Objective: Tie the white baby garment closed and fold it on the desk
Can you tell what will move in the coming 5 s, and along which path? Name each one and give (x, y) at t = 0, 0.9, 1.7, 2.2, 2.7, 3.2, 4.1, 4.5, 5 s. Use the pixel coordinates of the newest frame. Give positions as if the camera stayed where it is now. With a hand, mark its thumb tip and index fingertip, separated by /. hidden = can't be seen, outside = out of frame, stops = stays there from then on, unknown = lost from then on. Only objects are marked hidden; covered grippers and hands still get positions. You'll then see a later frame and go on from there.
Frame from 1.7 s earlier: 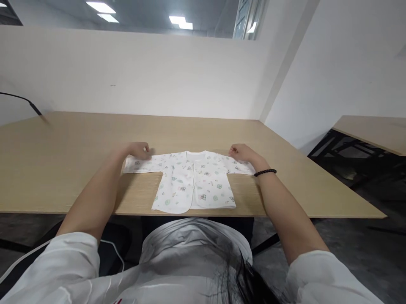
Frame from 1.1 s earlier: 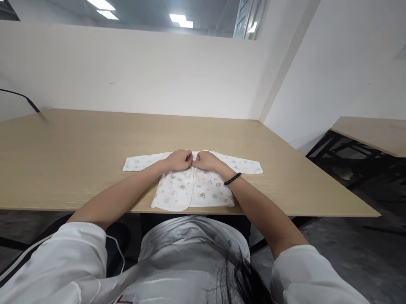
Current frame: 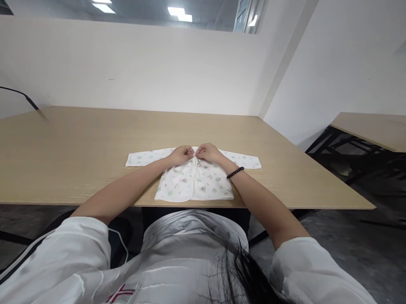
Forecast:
left hand: (194, 157)/(193, 157) (193, 158)/(193, 159) (191, 159)/(192, 158) (192, 158)/(192, 159) (192, 157)/(193, 158) (195, 168)/(192, 167) (194, 170)/(189, 169) (196, 169)/(195, 167) (195, 168)/(195, 169)
right hand: (198, 158)/(197, 157) (197, 160)/(197, 160) (198, 159)/(196, 158) (192, 168)/(203, 164) (198, 167)/(201, 167) (198, 168)/(200, 168) (197, 167)/(198, 167) (195, 171)/(201, 167) (199, 166)/(206, 162)

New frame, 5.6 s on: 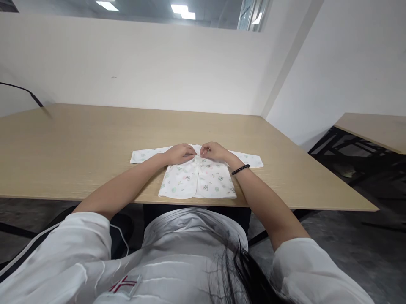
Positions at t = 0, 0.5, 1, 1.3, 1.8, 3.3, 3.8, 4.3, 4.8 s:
white patterned baby shirt: (197, 171) (196, 171) (195, 170) (194, 170) (194, 170) (194, 166) (194, 173) (201, 135) (197, 169)
left hand: (195, 158)/(197, 159) (191, 155)/(192, 155) (195, 167)/(188, 168) (193, 176)/(192, 173) (193, 175)/(188, 171) (182, 151)/(175, 146) (156, 157)/(156, 151) (148, 131)/(146, 130) (137, 169)/(125, 170)
right hand: (203, 157)/(202, 155) (197, 155)/(207, 156) (199, 171)/(204, 171) (200, 173)/(202, 173) (198, 173)/(197, 172) (218, 151)/(220, 149) (239, 159)/(236, 155) (262, 130)/(267, 135) (265, 171)/(272, 175)

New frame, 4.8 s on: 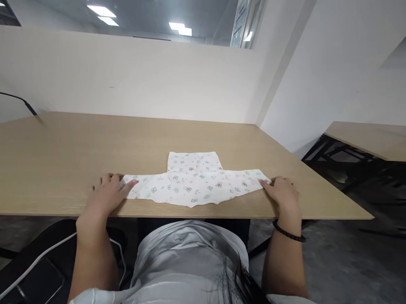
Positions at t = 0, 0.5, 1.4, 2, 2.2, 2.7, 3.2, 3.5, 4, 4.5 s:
white patterned baby shirt: (194, 179) (193, 179) (196, 177) (194, 192) (194, 199) (194, 182) stops
left hand: (133, 180)/(120, 180) (128, 170)/(111, 164) (187, 217)/(187, 185) (156, 213)/(175, 204) (156, 214)/(170, 210) (163, 176)/(148, 160) (169, 182)/(172, 175) (169, 179)/(171, 171) (200, 204)/(194, 176) (196, 204)/(183, 176)
right hand: (263, 179)/(269, 184) (220, 178)/(230, 156) (206, 193)/(205, 186) (230, 224)/(220, 199) (236, 217)/(225, 211) (236, 177)/(238, 173) (222, 184)/(219, 177) (225, 187)/(218, 179) (213, 185)/(216, 169) (200, 193)/(204, 178)

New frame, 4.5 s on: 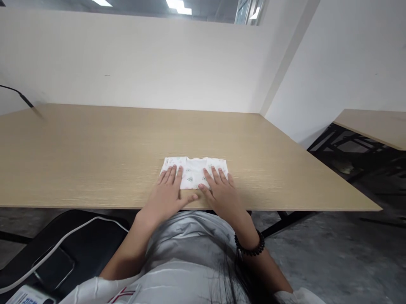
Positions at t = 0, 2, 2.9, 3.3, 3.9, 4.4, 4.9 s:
white patterned baby shirt: (195, 173) (197, 279) (198, 265) (198, 263) (196, 241) (197, 236) (198, 238)
right hand: (201, 186)/(205, 170) (253, 270)/(228, 268) (204, 238)/(203, 240) (206, 273)/(206, 250) (205, 240)/(206, 236) (212, 241)/(200, 233) (209, 227)/(203, 230)

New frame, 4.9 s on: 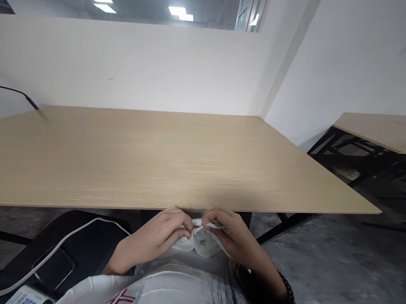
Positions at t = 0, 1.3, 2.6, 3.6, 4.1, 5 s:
white patterned baby shirt: (198, 238) (206, 250) (212, 251) (199, 246) (202, 243) (199, 254)
left hand: (189, 231)/(191, 237) (200, 265)/(197, 254) (199, 276)/(206, 273) (178, 235)/(187, 223) (181, 220)/(184, 225) (143, 255)/(146, 234)
right hand: (209, 228)/(203, 230) (210, 229)/(208, 235) (252, 269)/(221, 228) (226, 239)/(222, 233) (233, 241)/(228, 240) (264, 239)/(269, 242)

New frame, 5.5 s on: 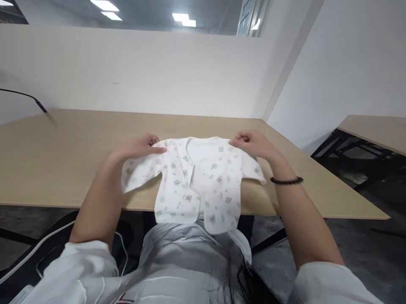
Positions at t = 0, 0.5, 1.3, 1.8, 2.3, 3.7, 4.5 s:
left hand: (167, 154)/(157, 154) (150, 162)/(144, 159) (190, 163)/(191, 162) stops
right hand: (230, 145)/(237, 150) (236, 163)/(239, 163) (196, 170)/(201, 168) (204, 166)/(205, 164) (200, 165)/(196, 160) (197, 163)/(197, 161) (199, 161)/(201, 157)

